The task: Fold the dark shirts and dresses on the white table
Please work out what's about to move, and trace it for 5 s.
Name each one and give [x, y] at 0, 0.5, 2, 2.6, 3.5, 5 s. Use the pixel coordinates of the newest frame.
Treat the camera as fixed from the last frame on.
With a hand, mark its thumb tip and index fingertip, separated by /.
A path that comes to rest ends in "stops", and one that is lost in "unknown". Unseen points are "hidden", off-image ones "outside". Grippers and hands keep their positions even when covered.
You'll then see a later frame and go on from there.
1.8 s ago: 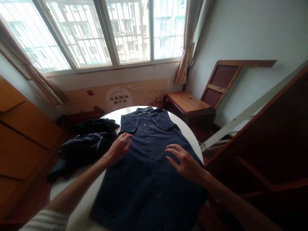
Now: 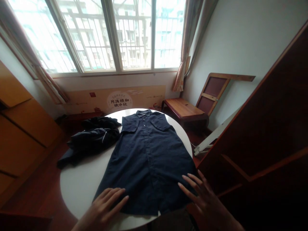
navy button-up shirt: [148, 154] [147, 154] [148, 155] [148, 155] [149, 142] [147, 129]
left hand: [114, 206]/[128, 198] [133, 199]/[144, 194] [90, 203]/[104, 201] [85, 203]/[101, 199] [107, 130]/[109, 130] [133, 135]/[134, 130]
right hand: [197, 192]/[180, 184] [186, 201]/[169, 195] [201, 182]/[197, 179] [201, 182]/[197, 168] [193, 131]/[191, 129] [163, 137]/[160, 131]

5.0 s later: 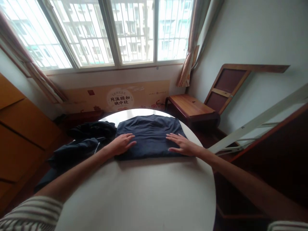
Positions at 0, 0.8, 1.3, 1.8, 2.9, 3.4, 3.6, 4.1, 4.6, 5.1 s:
navy button-up shirt: [150, 137] [151, 151] [154, 170] [151, 169] [147, 163] [166, 170] [170, 155] [173, 152] [175, 156] [179, 156]
left hand: [133, 145]/[134, 138] [93, 118]/[95, 110] [141, 141]/[143, 135] [137, 141]/[134, 135] [114, 165]/[109, 160] [162, 159]/[153, 135] [198, 160]/[181, 135] [216, 181]/[209, 159] [191, 174]/[193, 171] [154, 132]/[153, 131]
right hand: [172, 149]/[167, 139] [216, 103]/[215, 100] [153, 137]/[154, 129] [161, 137]/[161, 130] [172, 159]/[169, 151] [157, 132]/[150, 137] unknown

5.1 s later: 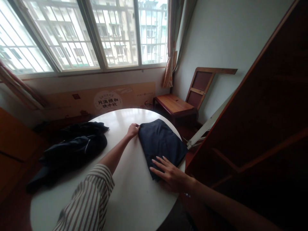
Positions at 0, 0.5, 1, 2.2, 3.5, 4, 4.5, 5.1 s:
navy button-up shirt: [161, 144] [150, 147] [138, 162] [138, 158] [138, 158] [138, 159] [136, 158] [139, 171]
left hand: [140, 127]/[140, 127] [130, 127]/[128, 129] [127, 130]/[128, 127] [147, 135]/[148, 129] [113, 180]/[122, 169] unknown
right hand: [162, 181]/[150, 168] [145, 182]/[134, 174] [126, 149]/[126, 146] [129, 195]/[120, 177] [143, 135]/[143, 130] [144, 124]/[146, 122] [146, 130]/[145, 126] [163, 169]/[148, 167]

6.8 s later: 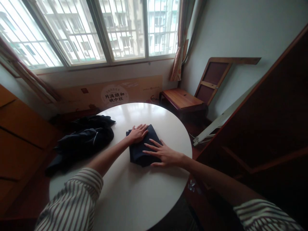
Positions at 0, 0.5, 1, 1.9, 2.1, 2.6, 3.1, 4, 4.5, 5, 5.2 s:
navy button-up shirt: [143, 147] [147, 145] [159, 137] [167, 126] stops
black polo shirt: [94, 122] [94, 122] [94, 122] [94, 122] [94, 122] [98, 122] [118, 111] [138, 162] [131, 153] [136, 168] [140, 167]
left hand: [147, 131]/[148, 126] [149, 152]/[148, 139] [163, 152]/[163, 141] [185, 153]/[177, 140] [156, 149]/[157, 146] [102, 116]/[98, 118] [121, 124]/[121, 123] [122, 199]/[123, 201] [63, 179]/[68, 175] [74, 156]/[74, 168] [90, 167]/[85, 166]
right hand: [151, 165]/[143, 151] [152, 129]/[154, 128] [160, 124]/[162, 119] [150, 119]/[151, 115] [143, 121]/[144, 118] [144, 142]/[142, 145] [148, 125]/[142, 124] [137, 160]/[143, 157] [156, 125]/[157, 131] [166, 142]/[170, 141] [145, 140]/[148, 140]

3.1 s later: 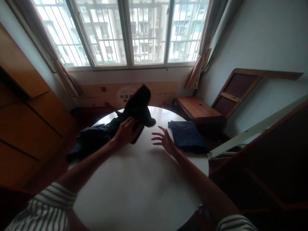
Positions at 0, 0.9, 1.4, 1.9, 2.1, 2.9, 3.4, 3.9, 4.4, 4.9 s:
black polo shirt: [137, 112] [150, 167] [144, 157] [146, 173] [149, 173] [146, 163] [152, 170] [148, 161] [153, 145] [148, 143]
left hand: [139, 126]/[138, 125] [134, 202]/[135, 204] [83, 168]/[87, 165] [93, 148]/[90, 159] [104, 162]/[99, 160] [99, 126]/[101, 121] [127, 147]/[120, 147] [111, 133]/[111, 126] [135, 134]/[134, 132] [120, 169]/[125, 172]
right hand: [164, 130]/[157, 129] [151, 164]/[156, 163] [176, 132]/[175, 138] [182, 151]/[186, 152] [160, 145]/[162, 145] [163, 156]/[160, 153] [148, 142]/[148, 141] [151, 128]/[150, 126] [161, 120]/[164, 121] [190, 180]/[175, 171]

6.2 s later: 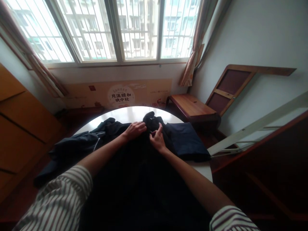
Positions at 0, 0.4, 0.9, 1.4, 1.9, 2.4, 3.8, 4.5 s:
black polo shirt: [143, 173] [143, 178] [145, 189] [143, 194] [139, 186] [136, 170] [146, 168] [146, 168]
left hand: [142, 131]/[144, 131] [138, 135]/[141, 129] [142, 151]/[138, 142] [129, 159]/[128, 155] [106, 145]/[103, 142] [108, 106]/[107, 106] [135, 133]/[133, 129] [133, 121]/[131, 117]
right hand: [150, 135]/[156, 124] [150, 136]/[156, 122] [152, 135]/[149, 128] [154, 133]/[155, 130] [156, 122]/[157, 115] [141, 102]/[138, 99] [145, 124]/[145, 121] [138, 126]/[137, 123]

